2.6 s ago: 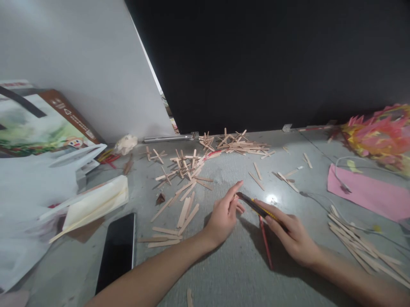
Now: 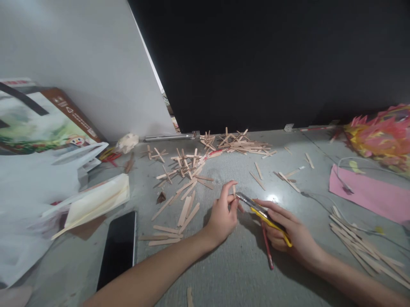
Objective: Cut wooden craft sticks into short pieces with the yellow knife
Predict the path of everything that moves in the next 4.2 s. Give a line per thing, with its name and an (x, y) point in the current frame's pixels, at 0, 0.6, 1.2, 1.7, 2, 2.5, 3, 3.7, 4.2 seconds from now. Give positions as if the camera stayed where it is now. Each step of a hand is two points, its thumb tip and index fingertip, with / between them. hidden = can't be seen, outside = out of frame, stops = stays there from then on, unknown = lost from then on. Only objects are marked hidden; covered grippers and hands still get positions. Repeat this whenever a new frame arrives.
yellow and black utility knife: (263, 217) (266, 207) (260, 211) stops
right hand: (267, 210)/(253, 204) (272, 203)/(259, 196) (267, 215)/(256, 203) (268, 212)/(255, 203) (269, 211)/(255, 203) (267, 211)/(253, 205) (269, 212)/(257, 203) stops

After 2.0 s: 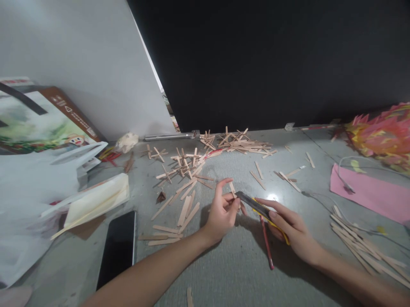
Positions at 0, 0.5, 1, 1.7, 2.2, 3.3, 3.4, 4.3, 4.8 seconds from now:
yellow and black utility knife: (261, 211) (260, 210) (262, 211) (260, 211) (262, 212) (263, 208) (264, 210) (272, 197) (273, 194)
wooden craft stick: (233, 191) (233, 191) (234, 192) (234, 193) (234, 193) (237, 194) (236, 194) (241, 201) (236, 197)
left hand: (243, 198)/(232, 182) (241, 198)/(234, 182) (242, 200)/(236, 184) (243, 201)/(236, 183) (243, 200)/(235, 183) (250, 204)/(236, 183) (249, 202)/(235, 182) (252, 209)/(240, 185) (250, 201)/(239, 187)
right hand: (269, 211)/(255, 203) (267, 211)/(253, 205) (269, 212)/(257, 203) (268, 210)/(255, 200) (269, 211)/(256, 203) (270, 206)/(257, 200) (269, 206)/(257, 202) (276, 194)/(266, 186) (269, 202)/(266, 205)

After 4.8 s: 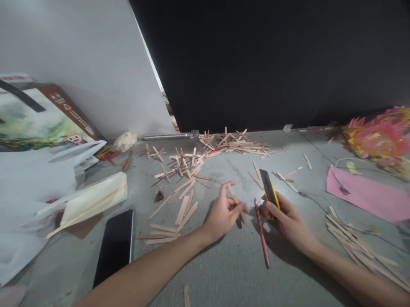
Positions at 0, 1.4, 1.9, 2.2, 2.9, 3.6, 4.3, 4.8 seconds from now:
yellow and black utility knife: (270, 194) (241, 189) (243, 187) (242, 188) (240, 197) (250, 186) (246, 191) (243, 195)
wooden craft stick: (234, 196) (237, 185) (234, 194) (234, 193) (238, 189) stops
left hand: (247, 201)/(237, 187) (238, 201)/(236, 187) (240, 201)/(241, 190) (238, 201)/(242, 193) (238, 207)/(244, 195) (240, 200)/(240, 193) (245, 198)/(238, 195) (243, 201)/(240, 198)
right hand: (267, 201)/(264, 205) (237, 193)/(241, 195) (238, 192)/(240, 197) (239, 193)/(242, 198) (242, 201)/(235, 198) (247, 189)/(244, 186) (241, 194)/(239, 191) (241, 198)/(239, 192)

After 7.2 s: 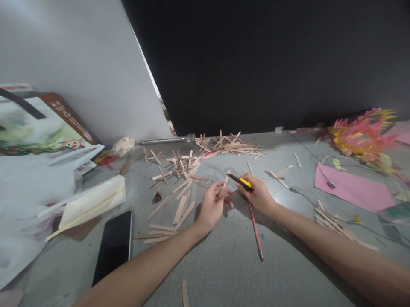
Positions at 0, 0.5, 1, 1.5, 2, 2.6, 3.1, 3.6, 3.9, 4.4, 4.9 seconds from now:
yellow and black utility knife: (243, 182) (243, 185) (244, 191) (247, 208) (248, 208) (249, 209) (251, 211) (250, 212) (251, 213) stops
left hand: (230, 186)/(227, 187) (227, 186)/(222, 187) (230, 190)/(225, 173) (233, 191)/(224, 173) (234, 191)/(227, 174) (234, 191)/(228, 176) (235, 192)/(230, 176) (234, 193)/(231, 177) stops
right hand: (238, 185)/(238, 185) (239, 189)/(237, 190) (239, 192)/(236, 178) (236, 195)/(234, 198) (238, 198)/(234, 199) (238, 198)/(232, 199) (239, 198)/(236, 202) (238, 198)/(236, 203) (239, 200)/(237, 203) (234, 198)/(233, 202) (235, 197)/(234, 200)

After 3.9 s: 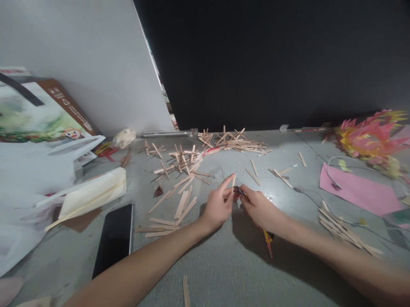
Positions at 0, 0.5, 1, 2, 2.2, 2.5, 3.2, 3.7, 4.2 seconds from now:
yellow and black utility knife: (253, 211) (254, 214) (255, 213) (261, 218) (263, 206) (258, 194) (255, 196) (253, 187) (248, 191)
left hand: (239, 193)/(235, 175) (239, 192)/(234, 175) (238, 192)/(234, 175) (241, 193)/(239, 178) (241, 193)/(237, 178) (240, 191)/(235, 189) stops
right hand: (242, 197)/(239, 201) (237, 195)/(235, 199) (238, 194)/(237, 197) (248, 193)/(251, 200) (256, 180)/(252, 183) (244, 182)/(244, 179) (239, 185)/(242, 188) (241, 188)/(239, 186) (240, 190)/(238, 187)

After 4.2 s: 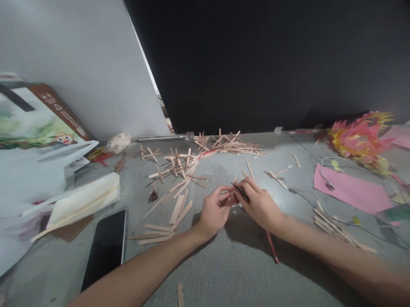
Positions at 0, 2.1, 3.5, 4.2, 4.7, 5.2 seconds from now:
yellow and black utility knife: (244, 194) hidden (253, 215) (253, 222) (255, 211) (240, 195)
wooden craft stick: (233, 189) (227, 182) (228, 184) (230, 186) (225, 184) (231, 188)
left hand: (237, 197)/(233, 193) (231, 190)/(227, 187) (234, 193)/(230, 187) (233, 196)/(232, 189) (232, 191)/(227, 187) (241, 199)/(233, 194)

